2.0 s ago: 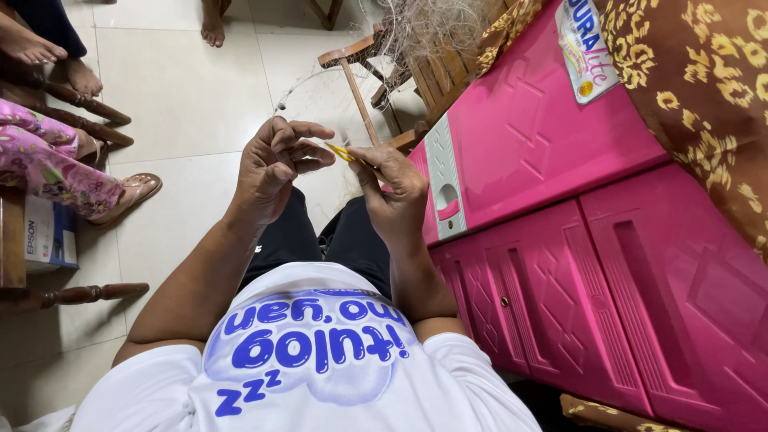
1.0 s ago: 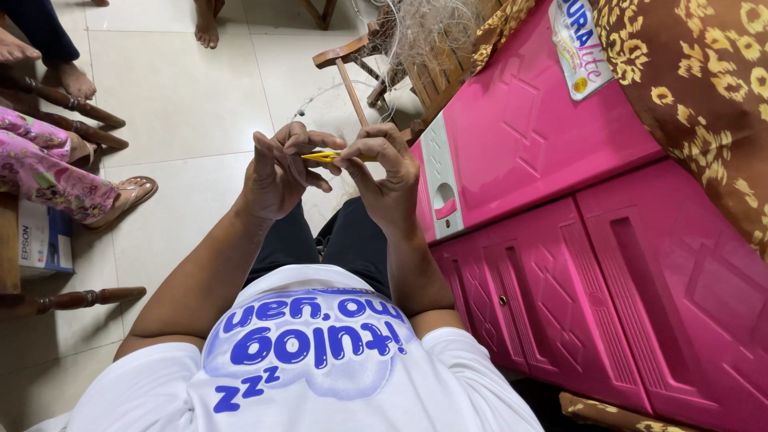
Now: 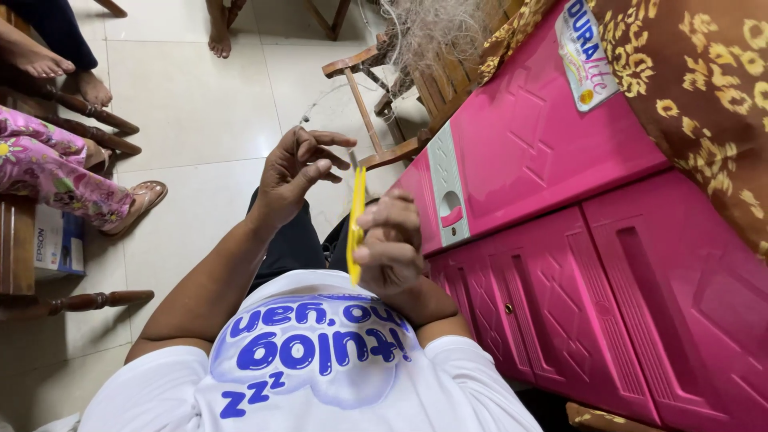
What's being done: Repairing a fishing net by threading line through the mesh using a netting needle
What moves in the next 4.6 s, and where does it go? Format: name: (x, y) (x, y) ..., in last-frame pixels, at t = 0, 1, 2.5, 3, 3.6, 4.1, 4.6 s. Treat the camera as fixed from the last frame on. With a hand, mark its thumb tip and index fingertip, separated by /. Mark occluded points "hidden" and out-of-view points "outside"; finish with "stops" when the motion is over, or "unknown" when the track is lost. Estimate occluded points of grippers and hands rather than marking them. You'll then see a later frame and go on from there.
yellow netting needle: (356, 223) (418, 121) (376, 201) (355, 232) (372, 186) (370, 112) (348, 110)
clear fishing net line with sinkers: (305, 119) (304, 107) (299, 111) (302, 111) (268, 106) (276, 106) (272, 100)
left hand: (326, 161)/(305, 162) (329, 128)/(301, 157) (316, 136)/(286, 152) (337, 154)/(292, 153) (258, 130)/(278, 141) (266, 132)/(288, 142) (278, 123)/(305, 113)
right hand: (353, 257)/(358, 255) (381, 132)/(374, 130) (370, 210)/(369, 193) (330, 217)/(326, 215) (369, 191)/(360, 160) (340, 118)/(322, 122) (324, 116)/(312, 131)

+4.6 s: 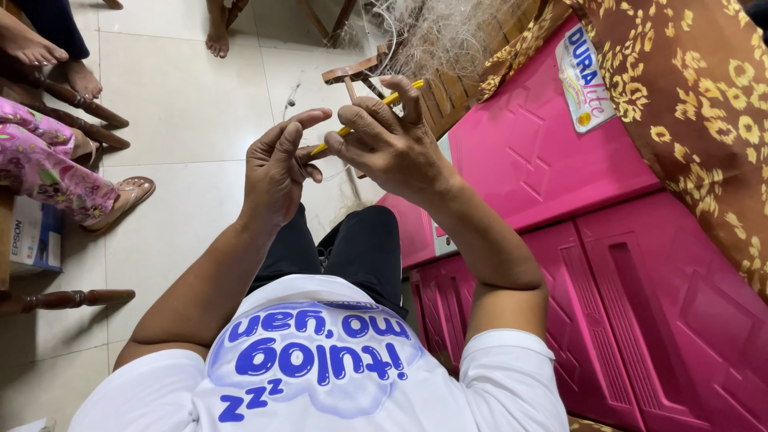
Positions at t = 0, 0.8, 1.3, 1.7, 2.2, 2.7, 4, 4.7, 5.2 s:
yellow netting needle: (366, 118) (364, 110) (347, 92) (317, 82) (294, 109) (208, 253) (216, 265) (318, 285) (337, 199)
clear fishing net line with sinkers: (290, 103) (288, 106) (276, 105) (254, 106) (230, 117) (230, 107) (262, 110) (235, 125) (270, 128)
left hand: (295, 126)/(321, 118) (284, 128)/(299, 150) (265, 137)/(291, 141) (249, 145)/(268, 151) (194, 168)/(236, 170) (207, 140)/(249, 150) (306, 140)/(260, 165) (256, 176)/(245, 176) (309, 172)/(269, 182)
right hand: (341, 123)/(330, 136) (331, 122)/(336, 134) (300, 135)/(311, 118) (286, 113)/(277, 124) (274, 149)/(253, 156) (182, 309)/(177, 312) (187, 319)/(179, 323) (297, 328)/(300, 328) (326, 171)/(321, 159)

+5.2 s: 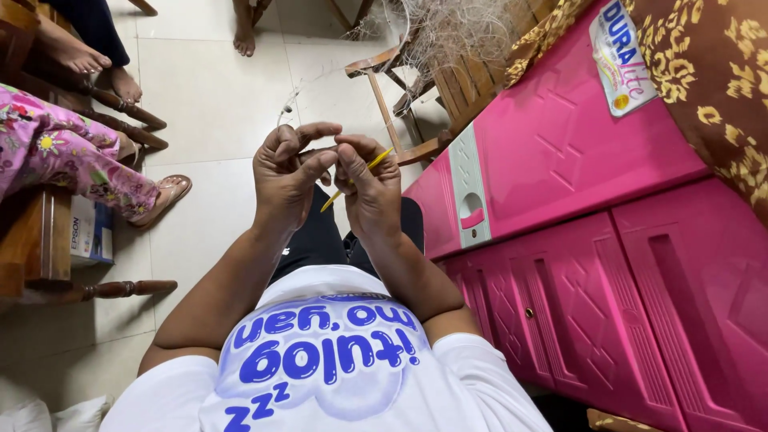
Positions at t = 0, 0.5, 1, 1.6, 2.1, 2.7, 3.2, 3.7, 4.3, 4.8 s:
yellow netting needle: (356, 179) (366, 173) (366, 177) (369, 209) (368, 190) (397, 60) (353, 94) (308, 202) (383, 171) (390, 185)
clear fishing net line with sinkers: (287, 109) (285, 106) (287, 103) (285, 108) (275, 104) (274, 103) (279, 101) (274, 100) (267, 106) (266, 106)
left hand: (327, 153)/(288, 163) (332, 137)/(294, 158) (312, 134)/(286, 156) (305, 145)/(285, 164) (313, 134)/(278, 158) (312, 132)/(279, 160) (313, 124)/(285, 158) (310, 121)/(278, 158) (310, 129)/(276, 163) (309, 132)/(274, 165)
right hand: (345, 151)/(339, 139) (354, 138)/(351, 134) (349, 148)/(346, 144) (353, 186)/(351, 163) (363, 197)/(348, 161) (360, 70)/(352, 85) (335, 130)/(313, 130) (301, 262)/(297, 261) (352, 161)/(359, 130) (353, 175)/(342, 171)

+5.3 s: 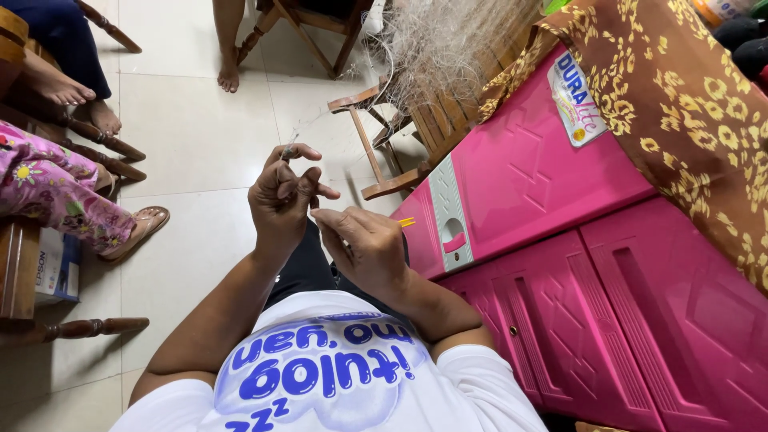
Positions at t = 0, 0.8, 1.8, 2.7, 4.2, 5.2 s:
yellow netting needle: (401, 224) (380, 225) (390, 237) (398, 234) (352, 259) (336, 234)
clear fishing net line with sinkers: (292, 142) (290, 156) (279, 169) (274, 164) (298, 166) (267, 153)
left hand: (314, 169)/(287, 204) (312, 179)/(296, 213) (317, 216)/(293, 230) (306, 206)/(277, 224) (323, 230)/(282, 221) (283, 200)/(258, 205)
right hand: (324, 221)/(313, 217) (294, 234)/(285, 225) (315, 250)/(306, 249) (327, 236)/(317, 233) (308, 268)/(290, 249) (335, 244)/(322, 225)

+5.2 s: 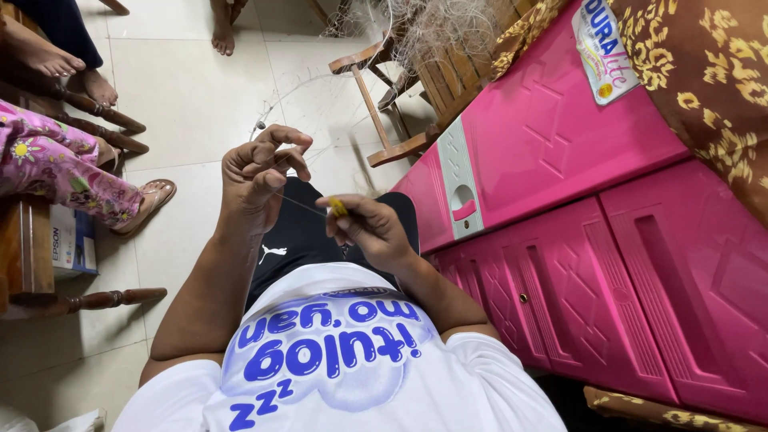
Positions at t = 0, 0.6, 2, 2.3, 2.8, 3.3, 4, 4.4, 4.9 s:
yellow netting needle: (340, 210) (324, 168) (355, 194) (457, 231) (454, 231) (438, 263) (393, 117) (383, 111) (334, 134)
clear fishing net line with sinkers: (260, 125) (280, 136) (295, 144) (272, 135) (255, 125) (270, 118) (276, 117) (280, 117) (285, 115)
left hand: (280, 176)/(255, 182) (275, 195)/(269, 195) (315, 181)/(289, 202) (288, 172)/(268, 187) (273, 159)/(254, 183) (307, 142)/(263, 167) (309, 123)/(295, 171) (311, 125)/(289, 173) (316, 129)/(292, 168)
right hand: (338, 220)/(324, 201) (324, 189)/(327, 165) (349, 208)/(361, 202) (464, 240)/(456, 227) (419, 227)/(413, 223) (383, 287)/(378, 286) (352, 105)/(346, 90) (349, 102)/(347, 88) (307, 140)/(296, 131)

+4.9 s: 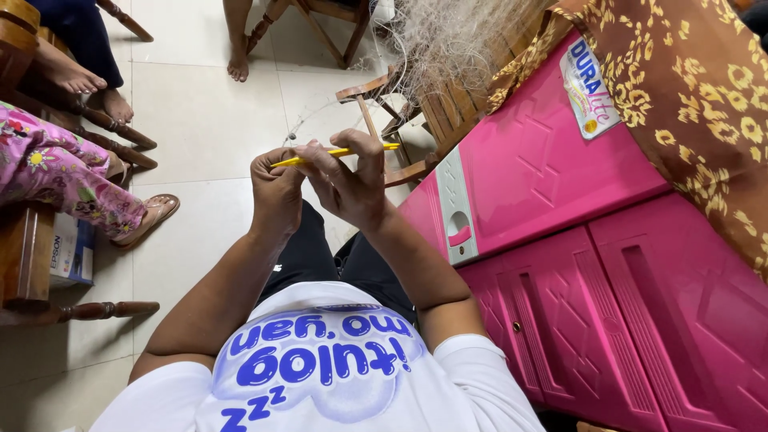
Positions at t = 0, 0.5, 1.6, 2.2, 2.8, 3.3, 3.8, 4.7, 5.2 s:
yellow netting needle: (336, 154) (365, 224) (398, 236) (343, 161) (297, 165) (222, 256) (111, 390) (392, 122) (360, 145)
clear fishing net line with sinkers: (292, 136) (270, 129) (264, 124) (268, 133) (266, 137) (268, 128) (284, 143) (282, 132) (290, 131)
left hand: (320, 149)/(295, 185) (303, 135)/(275, 179) (277, 146)/(277, 167) (273, 162)/(282, 181) (265, 177)/(282, 181) (298, 175)/(277, 171) (323, 177)/(284, 182) (313, 162)/(299, 181) (312, 161)/(290, 181)
right hand: (311, 158)/(300, 148) (368, 227)/(361, 218) (387, 222)/(381, 211) (359, 164)/(346, 159) (310, 163)/(307, 158) (208, 391)/(166, 398) (139, 390)/(101, 400) (357, 116)/(358, 135) (319, 160)/(322, 156)

